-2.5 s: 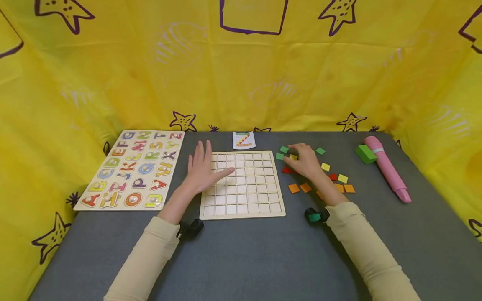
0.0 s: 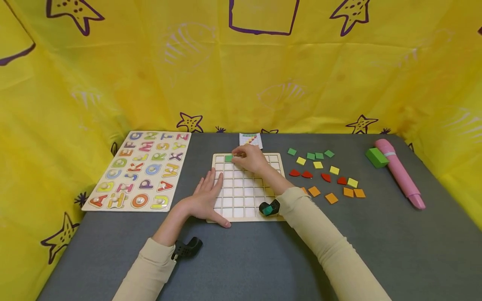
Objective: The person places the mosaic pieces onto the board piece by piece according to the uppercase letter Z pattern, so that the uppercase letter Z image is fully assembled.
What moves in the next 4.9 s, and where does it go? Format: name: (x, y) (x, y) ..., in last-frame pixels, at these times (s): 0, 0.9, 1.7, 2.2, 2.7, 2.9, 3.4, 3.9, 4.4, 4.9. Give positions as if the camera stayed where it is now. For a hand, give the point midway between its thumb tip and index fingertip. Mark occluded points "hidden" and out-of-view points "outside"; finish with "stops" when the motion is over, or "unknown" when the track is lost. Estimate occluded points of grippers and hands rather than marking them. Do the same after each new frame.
green square tile: (291, 151) (291, 151) (285, 148) (259, 151) (241, 158) stops
green square tile: (311, 156) (311, 156) (311, 156) (311, 156) (311, 156) (311, 156) (311, 156) (311, 155) (311, 155) (284, 151)
right hand: (230, 156) (291, 149) (285, 149) (257, 153) (238, 159) (236, 158) (258, 153) (299, 153) (311, 155) (283, 152)

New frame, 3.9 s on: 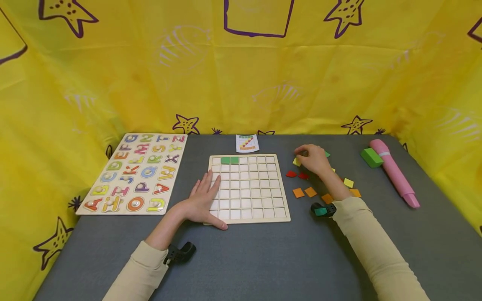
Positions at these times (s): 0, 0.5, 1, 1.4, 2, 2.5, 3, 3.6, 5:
green square tile: (307, 156) (307, 156) (280, 152) (256, 158) (243, 160) stops
green square tile: (316, 156) (316, 156) (316, 156) (316, 156) (316, 156) (316, 156) (313, 156) (311, 155) (254, 159)
right hand: (295, 154) (307, 156) (280, 153) (254, 159) (243, 158) (263, 153) (302, 154) (310, 155) (252, 157)

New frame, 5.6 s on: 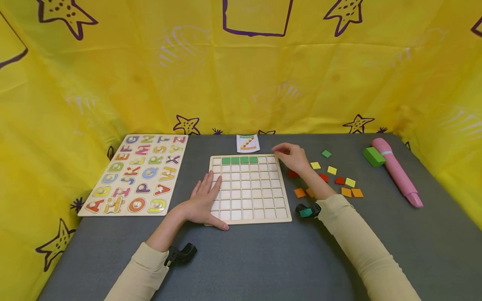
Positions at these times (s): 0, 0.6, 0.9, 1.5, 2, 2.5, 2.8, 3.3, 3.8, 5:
green square tile: (326, 153) (325, 152) (325, 152) (310, 152) (286, 151) (265, 157) stops
right hand: (272, 151) (315, 149) (320, 151) (309, 151) (284, 150) (262, 157) (261, 156) (263, 154) (283, 163) (285, 172)

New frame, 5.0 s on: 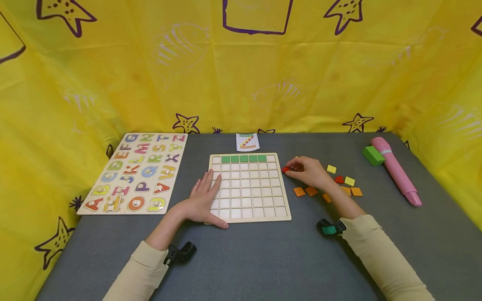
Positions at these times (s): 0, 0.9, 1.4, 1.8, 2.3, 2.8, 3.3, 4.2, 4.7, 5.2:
red quarter-circle tile: (286, 169) (265, 165) stops
yellow square tile: (299, 160) (299, 160) (299, 160) (299, 160) (298, 160) (298, 159) (286, 159) (254, 166) stops
right hand: (284, 171) (262, 166) (263, 166) (264, 163) (288, 160) (298, 161) (286, 160) (254, 167) (256, 163) (283, 167)

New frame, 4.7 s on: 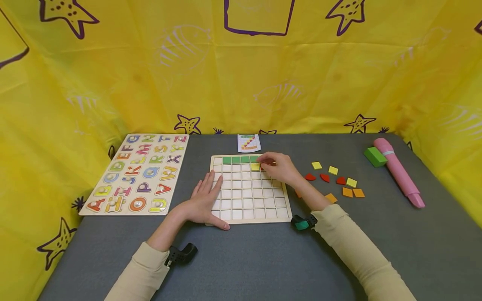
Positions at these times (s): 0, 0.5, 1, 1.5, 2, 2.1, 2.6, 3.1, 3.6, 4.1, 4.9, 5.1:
red quarter-circle tile: (310, 177) (309, 177) (308, 176) (310, 177) (293, 174) (288, 173) (265, 173) (258, 175) stops
right hand: (257, 164) (285, 168) (306, 175) (308, 178) (291, 175) (286, 175) (263, 176) (255, 175) (256, 174) (266, 171) (312, 165) (310, 166)

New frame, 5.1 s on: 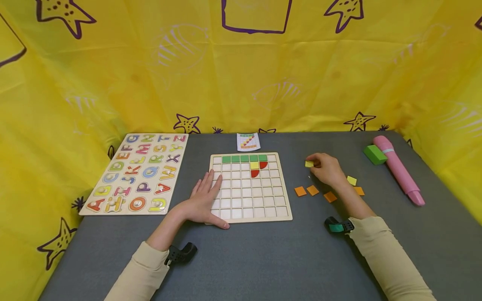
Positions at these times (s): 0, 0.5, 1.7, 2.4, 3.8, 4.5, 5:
yellow square tile: (309, 164) (297, 164) (245, 174) stops
red quarter-circle tile: (325, 176) (325, 176) (325, 176) (325, 176) (320, 177) (306, 176) (277, 178)
right hand: (309, 164) (296, 164) (244, 176) (256, 172) (319, 177) (304, 178) (274, 179)

